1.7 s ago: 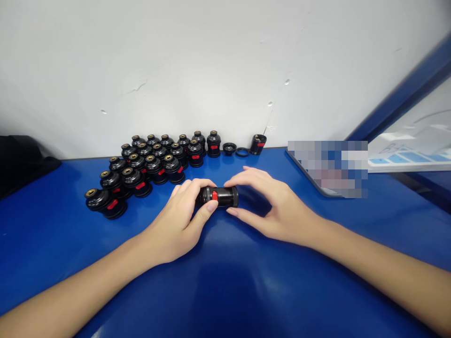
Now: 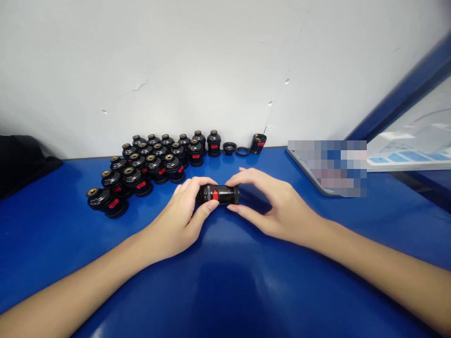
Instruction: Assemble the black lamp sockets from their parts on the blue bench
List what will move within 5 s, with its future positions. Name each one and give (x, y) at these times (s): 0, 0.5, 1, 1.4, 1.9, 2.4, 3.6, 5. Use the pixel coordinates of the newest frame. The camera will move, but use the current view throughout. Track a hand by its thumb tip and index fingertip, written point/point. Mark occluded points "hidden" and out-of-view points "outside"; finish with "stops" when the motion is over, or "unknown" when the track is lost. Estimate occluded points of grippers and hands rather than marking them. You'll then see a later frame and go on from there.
black threaded socket ring: (237, 194) (238, 194) (238, 193) (238, 196) (243, 194) (243, 177) (240, 148) (242, 148)
left hand: (214, 200)/(218, 189) (215, 201)/(218, 189) (215, 201)/(219, 189) (214, 200)/(217, 191) (214, 194)/(216, 191) (213, 195)/(215, 189) (212, 194)/(214, 188) (217, 204)/(214, 199)
right hand: (232, 205)/(228, 189) (231, 204)/(227, 189) (232, 204)/(226, 189) (227, 213)/(222, 180) (243, 195)/(223, 182) (244, 183)/(244, 184) (245, 151)/(244, 154) (224, 210)/(221, 203)

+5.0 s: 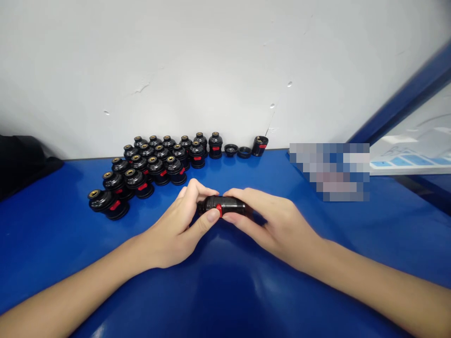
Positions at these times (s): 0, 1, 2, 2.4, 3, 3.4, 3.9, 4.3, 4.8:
black lamp socket body with red switch: (230, 207) (230, 204) (230, 193) (253, 169) (259, 158) (263, 152) stops
black domed socket cap: (208, 206) (205, 202) (210, 199) (208, 194) (208, 194) (212, 195) (216, 195) (218, 198) (233, 144)
left hand: (219, 208)/(217, 203) (217, 195)/(216, 203) (215, 196)/(217, 192) (215, 192)/(215, 187) (216, 193)/(213, 186) (220, 199)/(212, 186) (222, 205)/(211, 184) (226, 213)/(214, 185) (211, 197)/(210, 184)
right hand: (227, 214)/(224, 206) (227, 219)/(220, 191) (238, 201)/(238, 191) (251, 179)/(253, 156) (252, 179)/(254, 161) (251, 180)/(255, 159) (244, 192)/(235, 175) (234, 208)/(221, 209) (239, 149)/(232, 152)

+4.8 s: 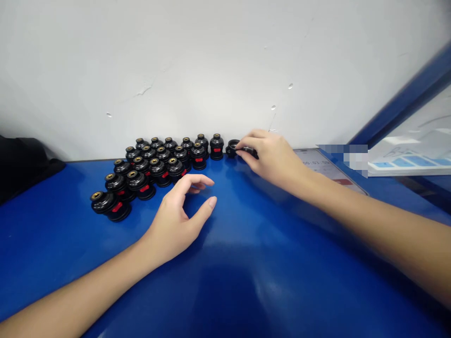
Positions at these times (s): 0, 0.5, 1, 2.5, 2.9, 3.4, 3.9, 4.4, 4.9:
black capped lamp socket with red switch: (216, 146) (216, 146) (217, 146) (226, 200) stops
black threaded socket ring: (216, 156) (216, 156) (217, 156) (242, 197) stops
left hand: (214, 198)/(212, 186) (212, 197)/(211, 185) (212, 197)/(212, 185) (225, 210)/(226, 191) (224, 206)/(225, 194) (223, 209)/(223, 193) stops
right hand: (241, 150)/(234, 153) (237, 149)/(232, 154) (224, 152)/(212, 134) (236, 206)/(236, 193) (233, 215)/(233, 187) (239, 207)/(234, 183) (242, 202)/(234, 185) stops

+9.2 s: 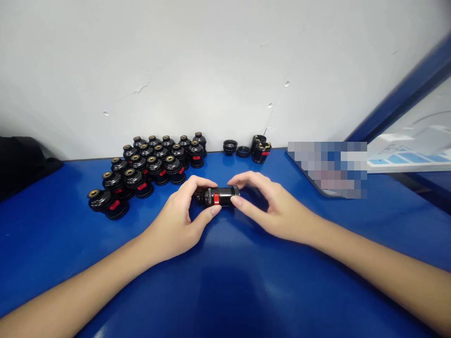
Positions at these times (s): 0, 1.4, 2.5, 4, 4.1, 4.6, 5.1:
black threaded socket ring: (236, 193) (235, 194) (254, 154) (243, 148) stops
right hand: (232, 204)/(230, 189) (231, 205)/(228, 181) (258, 164)/(256, 168) (236, 150)/(236, 153) (229, 161)/(229, 166) (224, 194)/(226, 208) (227, 208)/(222, 188)

